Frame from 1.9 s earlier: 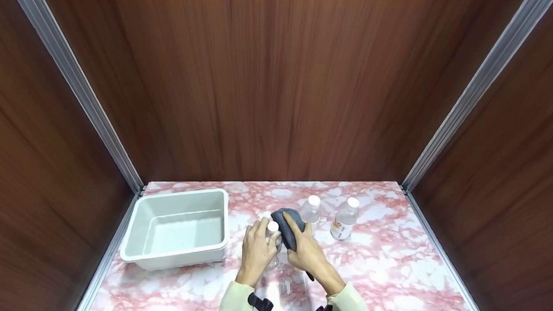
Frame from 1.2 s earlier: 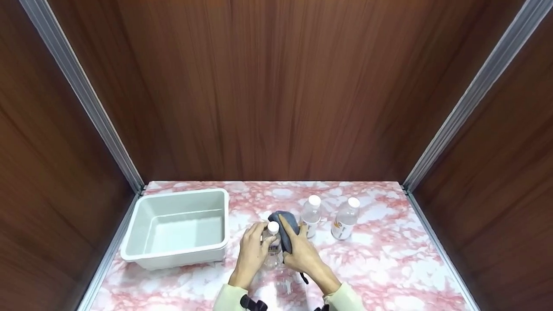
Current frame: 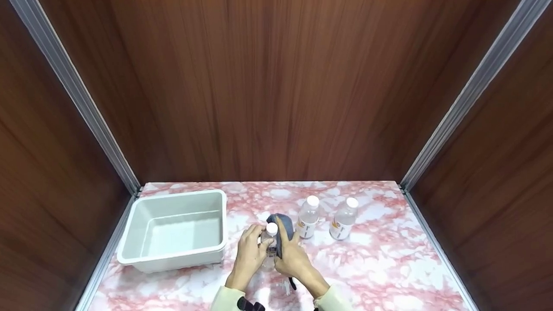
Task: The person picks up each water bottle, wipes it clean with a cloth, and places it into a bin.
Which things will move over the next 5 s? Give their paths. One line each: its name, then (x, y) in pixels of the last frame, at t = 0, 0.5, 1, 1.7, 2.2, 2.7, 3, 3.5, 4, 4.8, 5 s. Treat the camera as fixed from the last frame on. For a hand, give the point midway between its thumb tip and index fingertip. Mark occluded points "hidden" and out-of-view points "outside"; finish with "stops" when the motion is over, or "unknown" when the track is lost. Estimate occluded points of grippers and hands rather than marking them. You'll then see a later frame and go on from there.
dark gray cloth: (283, 230) (283, 231) (284, 231) (285, 234) (286, 237) (287, 240) (287, 242) (287, 245) (289, 241) (292, 234) (292, 229)
right hand: (282, 237) (282, 237) (285, 238) (285, 240) (285, 243) (285, 246) (286, 248) (287, 251) unknown

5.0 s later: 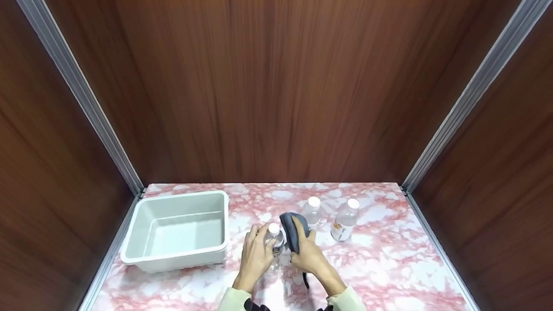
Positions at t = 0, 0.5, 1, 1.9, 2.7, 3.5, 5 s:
dark gray cloth: (293, 230) (289, 230) (287, 232) (288, 233) (290, 240) (290, 245) (291, 253)
right hand: (298, 234) (293, 235) (290, 236) (289, 238) (289, 248) (291, 252) (291, 259)

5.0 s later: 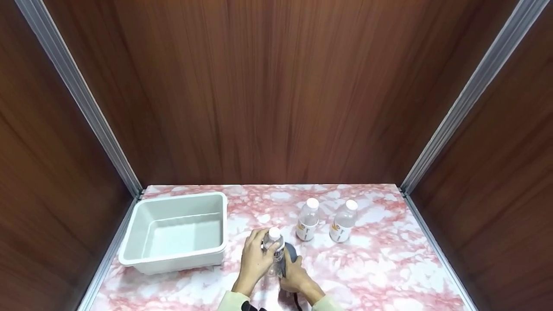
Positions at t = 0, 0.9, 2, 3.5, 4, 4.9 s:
clear water bottle with black-and-white label: (276, 249) (274, 247) (255, 234) (203, 205) (199, 210) (213, 218)
dark gray cloth: (289, 255) (289, 255) (282, 266) (288, 264) stops
pale gray plastic bin: (176, 232) (176, 232) (176, 232) (176, 232) (176, 232) (189, 233)
left hand: (280, 232) (277, 233) (257, 219) (198, 188) (199, 194) (214, 199)
right hand: (289, 261) (292, 260) (281, 266) (228, 237) (223, 235) (240, 235)

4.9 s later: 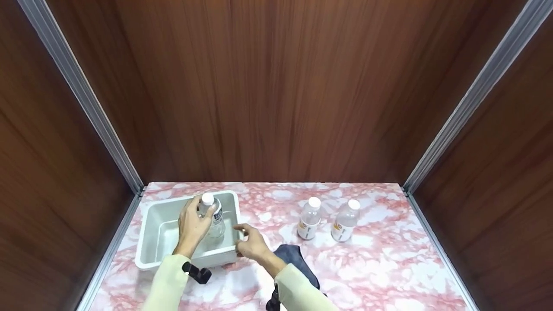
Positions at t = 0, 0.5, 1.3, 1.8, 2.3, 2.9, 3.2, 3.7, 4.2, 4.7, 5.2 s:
clear water bottle with black-and-white label: (214, 216) (230, 213) stops
dark gray cloth: (294, 263) (294, 263) (294, 263) (294, 263) (294, 263) (287, 273) (287, 272) (287, 268) (287, 266) (303, 255) (329, 250)
pale gray plastic bin: (190, 232) (202, 237) (206, 239) stops
left hand: (215, 198) (232, 195) (229, 193) (232, 194) (237, 189) (268, 218) (274, 230) (280, 235) (283, 231) (297, 216) (309, 206)
right hand: (241, 233) (256, 228) (262, 224) (264, 222) (280, 223) (287, 250) (287, 256) (287, 262) (294, 258) (311, 249) (336, 245)

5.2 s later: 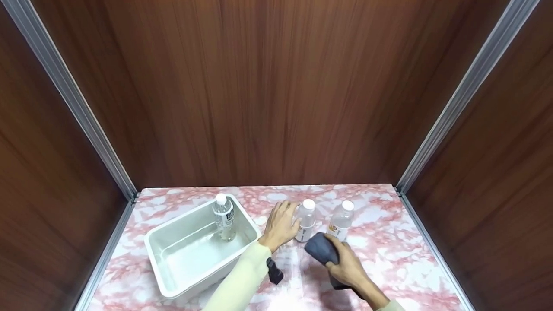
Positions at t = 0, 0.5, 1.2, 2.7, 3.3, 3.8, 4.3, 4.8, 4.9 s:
dark gray cloth: (323, 251) (341, 252) (344, 246) (295, 233) (293, 236) stops
clear bottle with white-and-orange label: (305, 220) (304, 221) (302, 227) (286, 248) stops
left hand: (304, 208) (314, 205) (313, 217) (292, 232) stops
right hand: (331, 246) (349, 246) (351, 239) (299, 223) (296, 229) stops

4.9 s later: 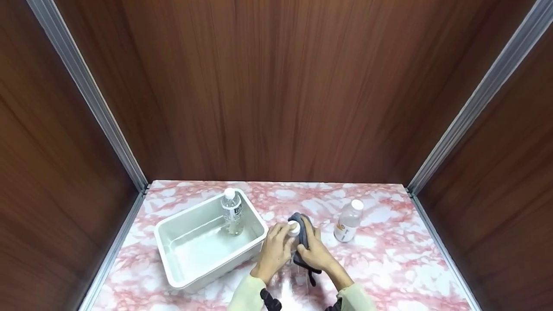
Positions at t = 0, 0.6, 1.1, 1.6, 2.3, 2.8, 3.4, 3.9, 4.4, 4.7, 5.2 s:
dark gray cloth: (302, 238) (302, 240) (302, 241) (303, 242) (303, 245) (304, 246) (304, 249) (306, 254) (310, 250) (315, 241) (312, 236)
right hand: (304, 229) (305, 230) (305, 232) (306, 234) (306, 237) (305, 238) (305, 243) (305, 247) (314, 242) (319, 233) (317, 227)

